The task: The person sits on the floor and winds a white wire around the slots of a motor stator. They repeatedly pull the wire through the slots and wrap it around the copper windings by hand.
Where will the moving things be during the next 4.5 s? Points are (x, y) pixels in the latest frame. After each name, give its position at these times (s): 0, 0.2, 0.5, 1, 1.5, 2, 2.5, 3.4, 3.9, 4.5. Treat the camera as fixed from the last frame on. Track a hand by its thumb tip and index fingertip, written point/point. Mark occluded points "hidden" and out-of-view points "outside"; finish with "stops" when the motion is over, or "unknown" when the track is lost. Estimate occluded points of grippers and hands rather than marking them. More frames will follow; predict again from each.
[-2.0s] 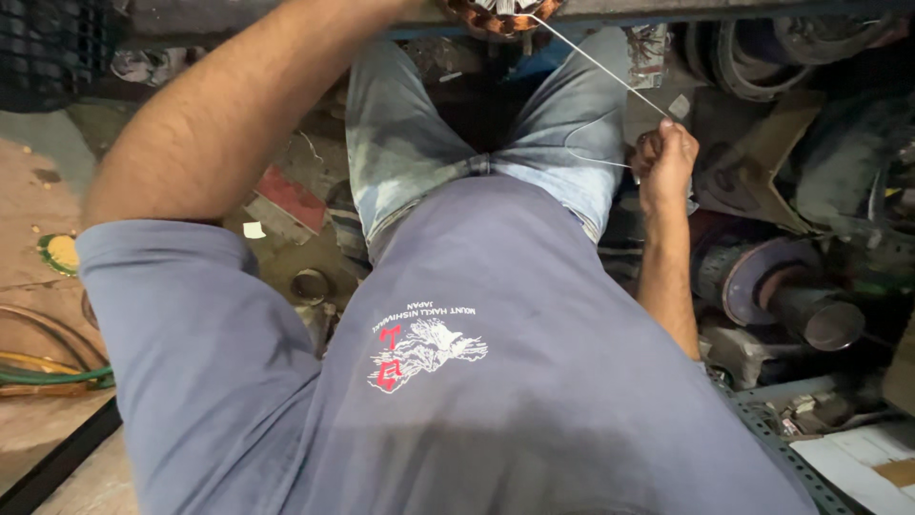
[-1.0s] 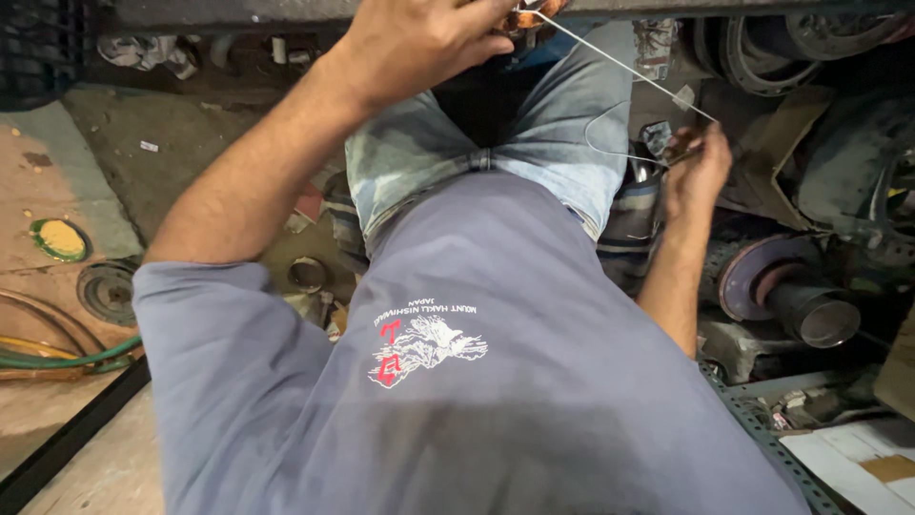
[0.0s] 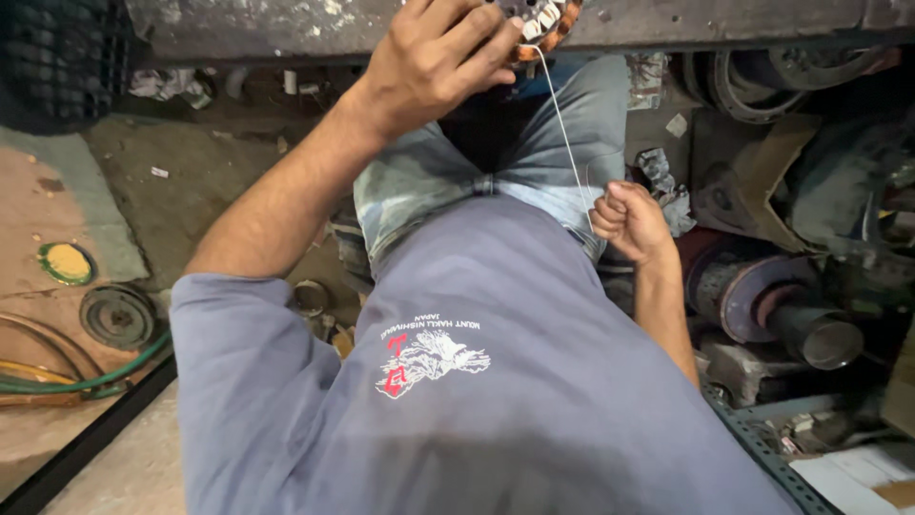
motor stator with copper windings: (532, 17) (524, 16) (533, 17) (505, 19) stops
white binding string: (566, 140) (571, 133) (562, 127) (587, 170) (554, 146) (533, 135) (506, 102) (591, 186) (550, 198) (560, 204)
thin copper wire needle: hidden hidden hidden hidden hidden hidden hidden (518, 126) (492, 107) (497, 138)
left hand: (495, 80)/(502, 31) (489, 81)/(495, 37) (498, 80)/(501, 40) (563, 186)/(559, 178) (402, 91)/(369, 66) (468, 126)/(465, 144) (434, 105)/(409, 132) (496, 142)/(498, 145) (469, 119)/(480, 127) (470, 127)/(483, 142)
right hand: (616, 185)/(629, 212) (654, 176)/(655, 207) (593, 196)/(605, 220) (623, 166)/(632, 171) (755, 126)/(746, 156) (606, 150)/(604, 159) (619, 91)/(615, 91) (552, 131)/(559, 123) (520, 130)/(527, 131) (516, 157)/(525, 154)

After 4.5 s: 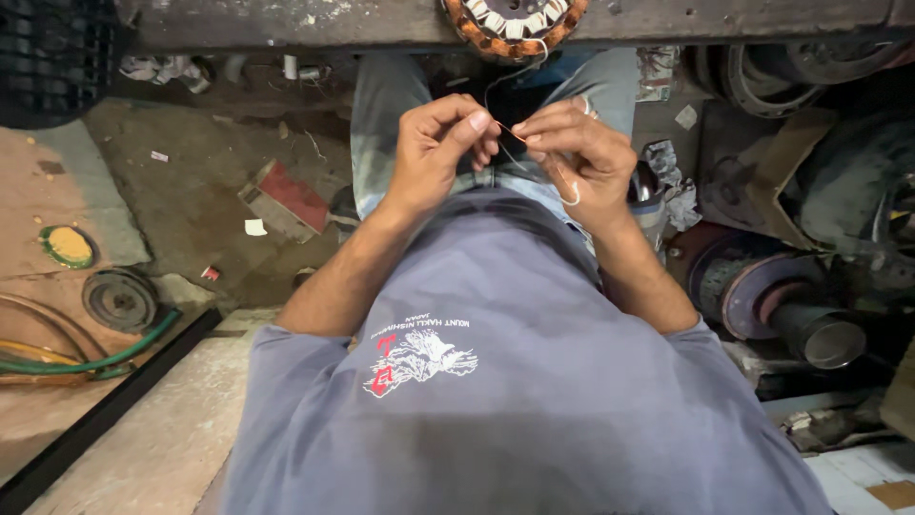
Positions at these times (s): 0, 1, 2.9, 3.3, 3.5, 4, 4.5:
motor stator with copper windings: (513, 14) hidden hidden (568, 33) (586, 18) outside outside
white binding string: (569, 197) (604, 184) (603, 169) (618, 170) (614, 177) (614, 188) (526, 149)
thin copper wire needle: (506, 129) (585, 108) (588, 106) (587, 108) (587, 109) (575, 123) hidden
right hand: (526, 149)/(535, 146) (616, 125)/(622, 123) (608, 117)/(613, 114) (605, 118)/(609, 114) (610, 125)/(610, 120) (597, 137)/(602, 134) (535, 152)/(544, 145)

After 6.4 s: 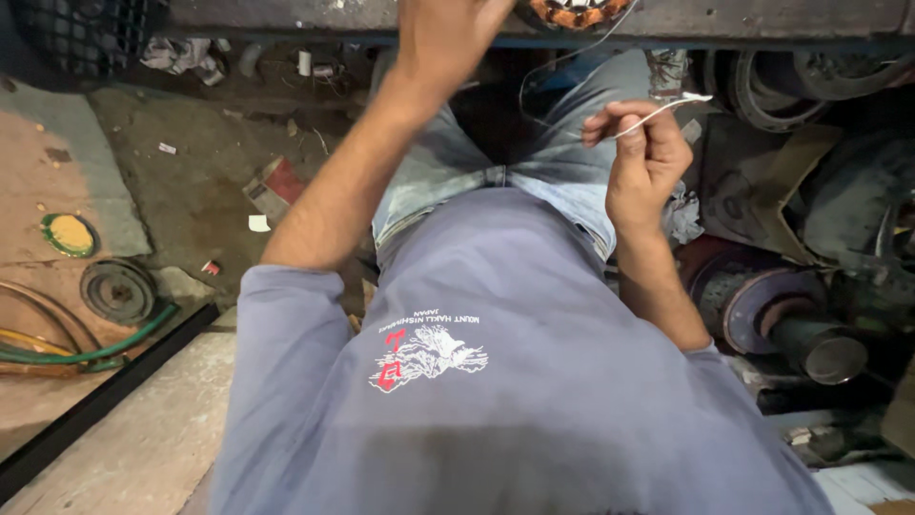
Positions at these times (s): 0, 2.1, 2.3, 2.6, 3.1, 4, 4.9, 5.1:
motor stator with copper windings: (575, 9) hidden outside stops
white binding string: (629, 129) (583, 135) (609, 139) (625, 136) (606, 152) (583, 122) (581, 143) (600, 130)
thin copper wire needle: hidden hidden hidden (600, 108) (554, 129) (529, 96) (576, 90) (594, 108)
right hand: (630, 121)/(616, 109) (610, 129)/(614, 117) (609, 133)/(612, 120) (624, 120)/(624, 110) (593, 143)/(589, 134) (566, 113)/(563, 104) (595, 117)/(604, 111) (629, 102)/(638, 94)

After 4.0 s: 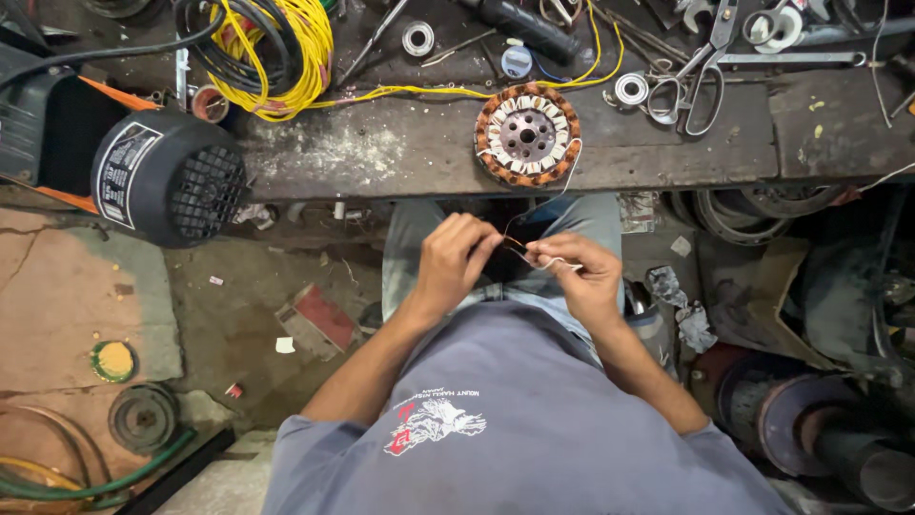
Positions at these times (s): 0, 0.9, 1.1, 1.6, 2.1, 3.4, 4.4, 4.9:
white binding string: (558, 262) (555, 277) (570, 267) (577, 261) (575, 241) (612, 190) (609, 196) (598, 214)
thin copper wire needle: (515, 246) (546, 242) (562, 253) (537, 237) (583, 194) (608, 155) (606, 169) (586, 193)
left hand: (497, 237)/(489, 236) (534, 245)/(533, 244) (544, 257)/(537, 260) (514, 229)/(514, 244) (509, 206)/(503, 209) (549, 194)/(509, 105) (527, 193)/(516, 139) (519, 181)/(512, 171)
right hand: (545, 256)/(541, 251) (562, 259)/(567, 255) (587, 247)/(591, 242) (568, 256)/(567, 246) (621, 216)/(624, 211) (638, 155)/(639, 150) (622, 165)/(619, 154) (605, 201)/(601, 191)

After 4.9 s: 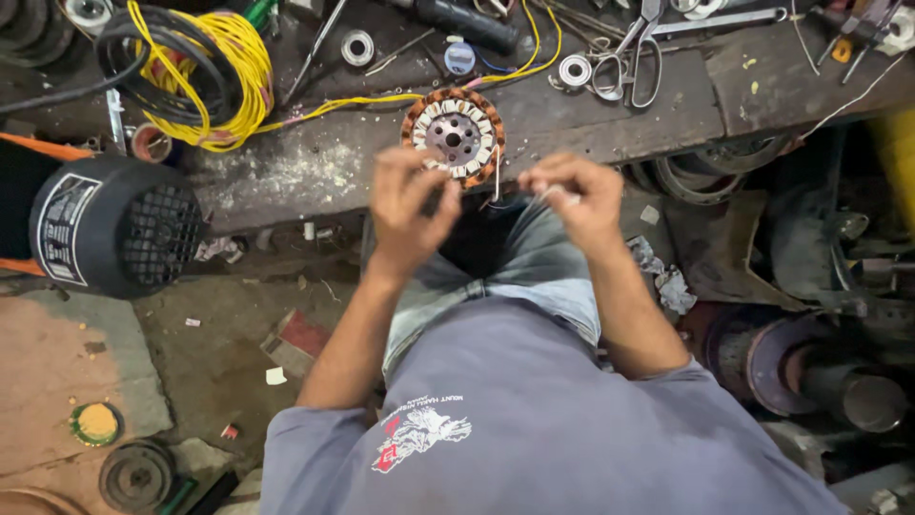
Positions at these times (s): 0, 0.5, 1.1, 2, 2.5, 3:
motor stator with copper windings: (452, 139) (452, 139) (452, 139) (447, 163) (445, 160) (452, 154)
white binding string: (540, 200) (515, 241) (509, 210) (489, 182) (489, 181) (487, 191)
thin copper wire needle: (524, 181) (503, 212) (495, 187) hidden hidden hidden
left hand: (454, 180)/(445, 171) (484, 226)/(481, 223) (481, 207)/(480, 221) (465, 206)/(453, 200) (466, 212)/(457, 199) (457, 225)/(456, 199)
right hand: (545, 186)/(538, 177) (531, 212)/(533, 203) (524, 182)/(525, 178) (492, 146)/(488, 145) (500, 140)/(498, 140) (501, 142)/(493, 134)

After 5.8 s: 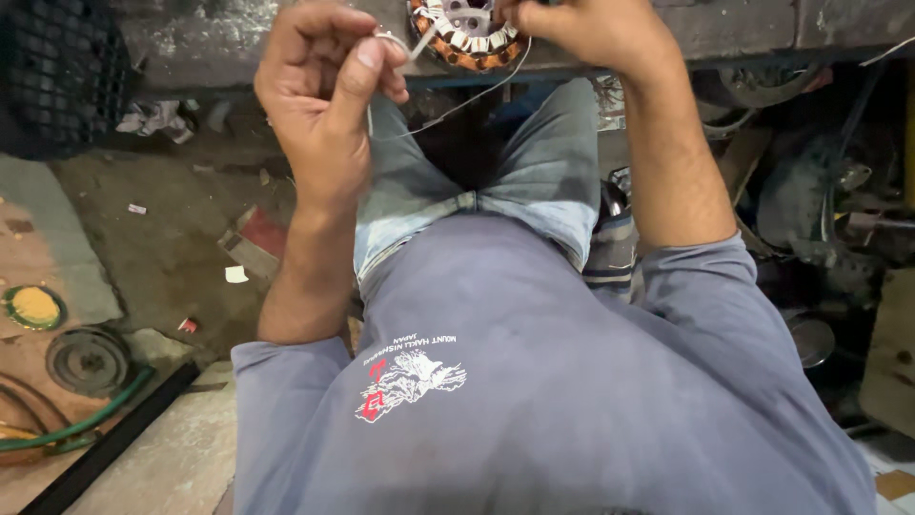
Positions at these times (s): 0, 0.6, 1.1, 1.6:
white binding string: (436, 120) (439, 106) (505, 77) (489, 40)
left hand: (364, 40)/(356, 32) (365, 10)/outside outside outside
right hand: (519, 13)/(513, 5) (534, 58)/(546, 43) (559, 55)/(576, 46) (537, 78)/(523, 68)

